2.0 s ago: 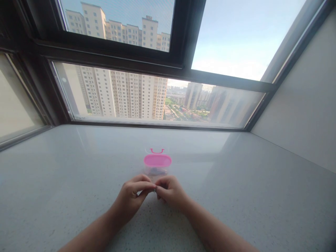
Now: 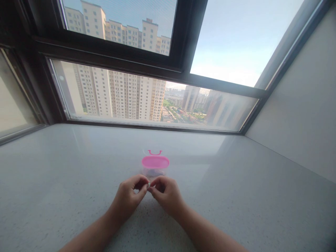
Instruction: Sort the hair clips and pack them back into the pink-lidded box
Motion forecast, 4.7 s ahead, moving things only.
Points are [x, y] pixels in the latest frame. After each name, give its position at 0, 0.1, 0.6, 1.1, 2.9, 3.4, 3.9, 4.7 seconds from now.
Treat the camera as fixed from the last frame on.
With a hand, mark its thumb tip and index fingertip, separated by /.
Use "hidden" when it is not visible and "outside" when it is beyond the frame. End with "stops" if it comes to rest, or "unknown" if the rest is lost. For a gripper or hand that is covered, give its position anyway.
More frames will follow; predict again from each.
small pale hair tie: [149, 185] [149, 185] [160, 175] [164, 159] [163, 162] stops
small pink hair tie: hidden hidden [146, 189] [146, 189] hidden hidden hidden [146, 177]
left hand: [147, 185]/[149, 187] [148, 186]/[150, 187] [146, 183]/[149, 178] [140, 175]/[141, 173] [148, 190]/[150, 193] [147, 191]/[149, 195] [147, 192]/[150, 194] [144, 178]/[146, 182]
right hand: [150, 189]/[151, 189] [150, 188]/[151, 189] [161, 177]/[162, 179] [167, 161]/[165, 163] unknown

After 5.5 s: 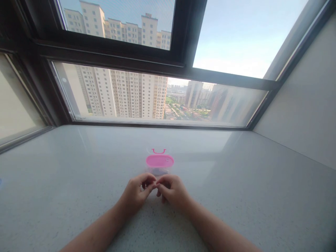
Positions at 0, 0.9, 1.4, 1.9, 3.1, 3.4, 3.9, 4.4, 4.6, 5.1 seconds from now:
left hand: [156, 184]/[157, 186] [154, 183]/[156, 187] [155, 182]/[158, 182] [156, 183]/[157, 186] [155, 183]/[158, 183] [156, 183]/[156, 188] [154, 183]/[154, 188] [153, 179]/[154, 185] [152, 178]/[154, 183] [154, 180]/[155, 184]

